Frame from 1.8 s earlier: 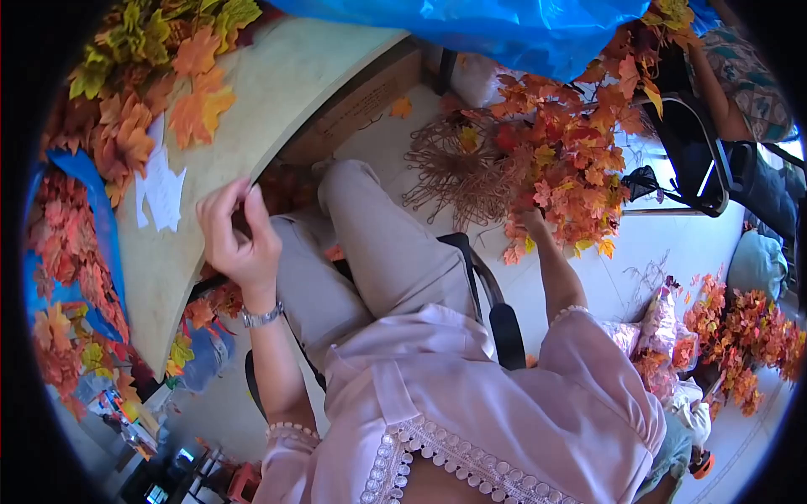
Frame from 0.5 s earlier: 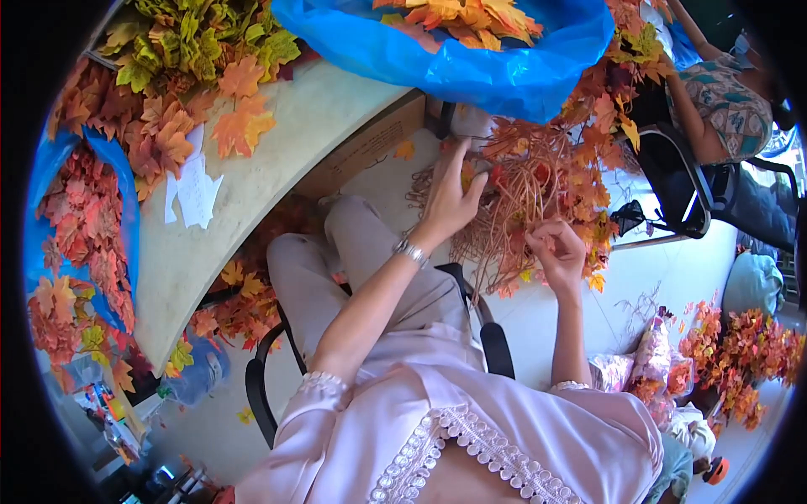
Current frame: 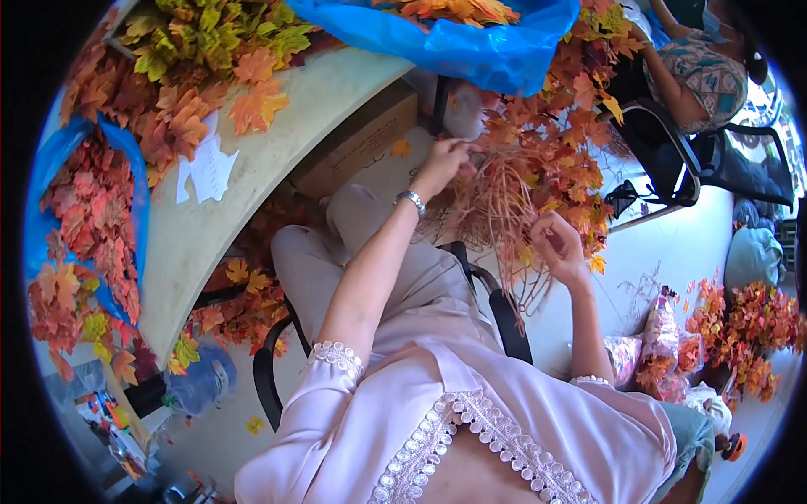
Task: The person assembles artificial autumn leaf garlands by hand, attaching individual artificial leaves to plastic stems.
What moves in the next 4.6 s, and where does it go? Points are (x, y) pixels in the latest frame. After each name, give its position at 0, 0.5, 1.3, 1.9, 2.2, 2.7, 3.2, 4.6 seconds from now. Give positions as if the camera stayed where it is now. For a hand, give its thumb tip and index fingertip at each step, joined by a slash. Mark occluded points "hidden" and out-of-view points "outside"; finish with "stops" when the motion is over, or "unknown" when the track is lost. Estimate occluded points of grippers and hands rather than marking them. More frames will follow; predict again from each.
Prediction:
bundle of brown plastic stems: (502, 208) (641, 149) (619, 154) stops
long brown plastic garland stem: hidden (317, 221) (358, 261) (303, 337) (269, 350) (271, 410) (247, 355) (249, 341)
left hand: (470, 144)/(478, 151) (287, 187)/(297, 188) (331, 239)/(344, 252) (264, 319)/(282, 319) (241, 338)/(252, 331) (149, 370)/(162, 370) (196, 308)/(218, 314) (106, 315)/(123, 308)
right hand: (541, 239)/(539, 235) (673, 198)/(674, 196) (388, 197)/(381, 194) (288, 301)/(286, 296) (233, 289)/(261, 291) (300, 97)/(337, 121) (204, 295)/(219, 292) (466, 58)/(476, 93)

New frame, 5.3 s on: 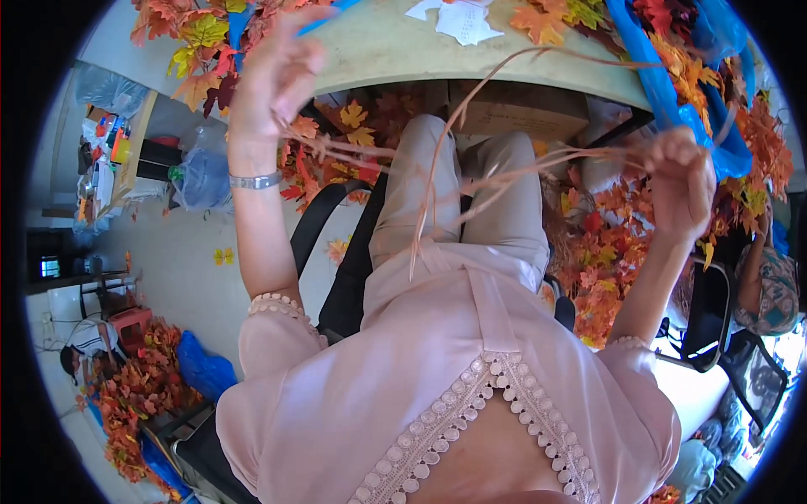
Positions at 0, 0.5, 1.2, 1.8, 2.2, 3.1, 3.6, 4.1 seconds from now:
long brown plastic garland stem: (460, 170) (451, 219) (347, 215) (374, 169) (405, 202) (392, 267) (426, 222) (430, 237)
left hand: (290, 33)/(339, 23) (399, 153)/(416, 153) (268, 140)/(294, 128) (274, 123)/(314, 114) (396, 156)/(380, 144) (251, 187)/(264, 152) (345, 136)/(354, 81) (352, 159)/(359, 122)
right hand: (708, 168)/(682, 156) (607, 15)/outside (549, 222)/(558, 105) (395, 187)/(385, 176) (435, 161)/(425, 160) (650, 242)/(622, 245) (598, 184)/(561, 191) (630, 200)/(609, 222)

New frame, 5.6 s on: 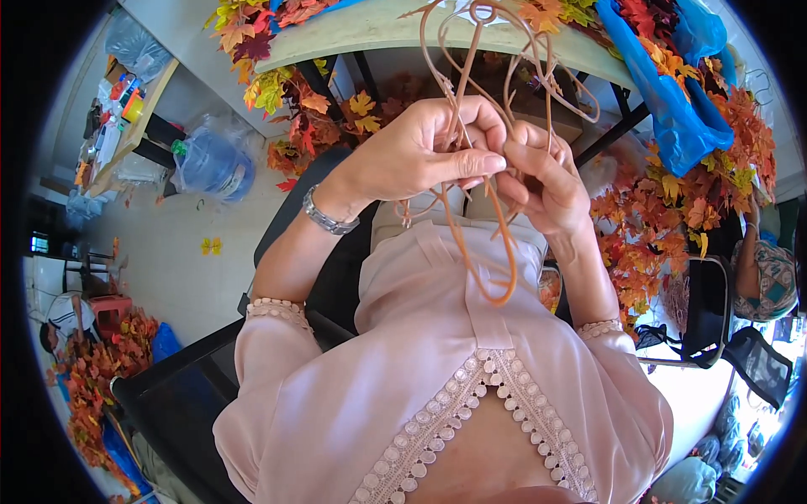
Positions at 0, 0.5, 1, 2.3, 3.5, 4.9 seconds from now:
long brown plastic garland stem: (485, 151) (471, 121) (470, 58) (476, 116) (438, 102) (513, 76)
left hand: (503, 165)/(500, 148) (462, 94)/(469, 110) (395, 69)/(405, 61) (262, 56)/(302, 59) (184, 50)/(209, 49) (498, 81)/outside
right hand: (515, 145)/(521, 166) (557, 141)/(554, 150) (530, 119)/(528, 136) (721, 153)/(708, 152) (767, 243)/(755, 253) (479, 121)/(473, 115)

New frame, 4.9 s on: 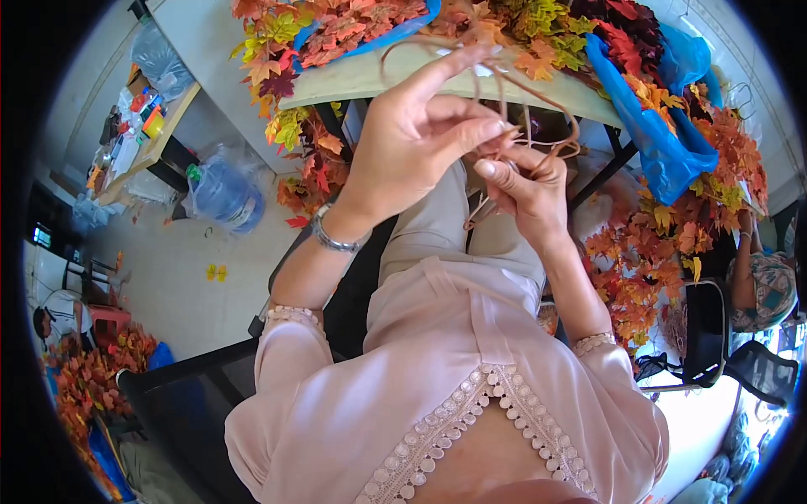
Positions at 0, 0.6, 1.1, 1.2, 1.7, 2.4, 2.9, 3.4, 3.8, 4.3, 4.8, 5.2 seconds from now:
long brown plastic garland stem: (511, 126) (520, 138) (543, 133) (543, 136) (575, 184) (584, 154) (596, 113) (594, 92) (504, 78) (534, 117) (503, 161) (507, 150)
left hand: (498, 131)/(488, 60) (411, 114)/(425, 114) (445, 105)/(490, 151) (430, 118)/(473, 174) (283, 103)/(289, 139) (384, 261)/(370, 269) (359, 115)/(368, 128) (499, 146)/(497, 146) (483, 76)/(494, 84) (341, 53)/(356, 56) (204, 101)/(215, 94) (217, 90)/(232, 84)
right hand: (484, 163)/(479, 159) (604, 163)/(582, 167) (566, 139)/(543, 153) (576, 127)/(563, 150) (706, 187)/(702, 213) (598, 166)/(585, 190) (615, 129)/(603, 151) (606, 109)/(596, 131) (505, 105)/(489, 121) (615, 122)/(597, 122) (653, 195)/(643, 182) (656, 187)/(645, 176)

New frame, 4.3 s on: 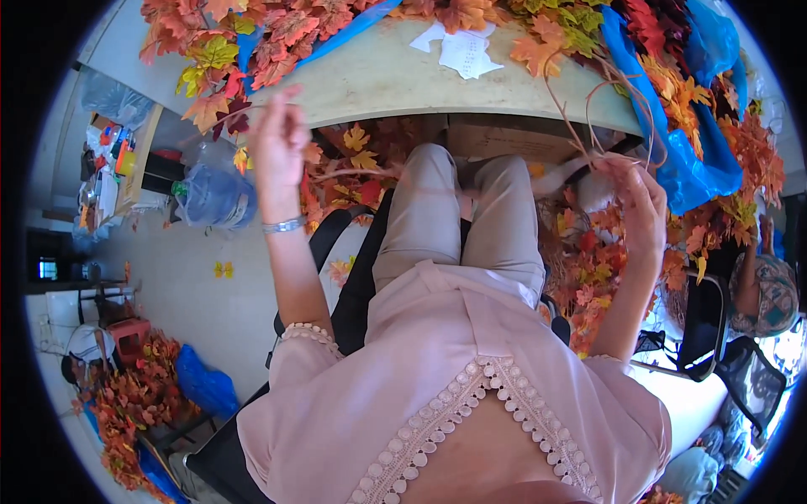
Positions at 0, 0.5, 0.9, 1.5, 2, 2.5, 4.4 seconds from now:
long brown plastic garland stem: (530, 170) (489, 218) (493, 218) (490, 192) (424, 249) (461, 239) hidden
left hand: (275, 97)/(297, 90) (154, 169)/(164, 154) (159, 167)/(174, 150) (395, 131)/(431, 151) (249, 95)/(283, 78) (180, 129)/(194, 118) (301, 278)/(312, 288)
right hand: (633, 168)/(610, 157) (661, 235)/(652, 215) (666, 232)/(656, 214) (618, 194)/(613, 179) (751, 194)/(744, 164) (778, 224)/(777, 215) unknown

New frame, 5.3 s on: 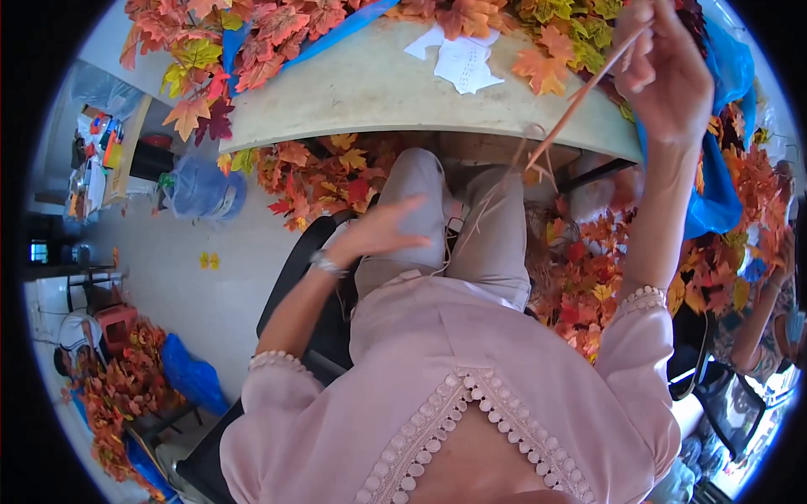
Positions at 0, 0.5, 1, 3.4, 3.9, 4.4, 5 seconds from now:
long brown plastic garland stem: (511, 176) (441, 166) (418, 205) (344, 141) (293, 98) (305, 126) (364, 164)
left hand: (421, 243)/(422, 207) (379, 291)/(382, 301) (339, 249)/(339, 224) (102, 325)/(81, 249) (139, 319)/(117, 274) (97, 279)/(101, 252) (350, 118)/(362, 92)
right hand: (670, 13)/(683, 43) (599, 6)/(565, 17) (444, 29)/(437, 56) unknown

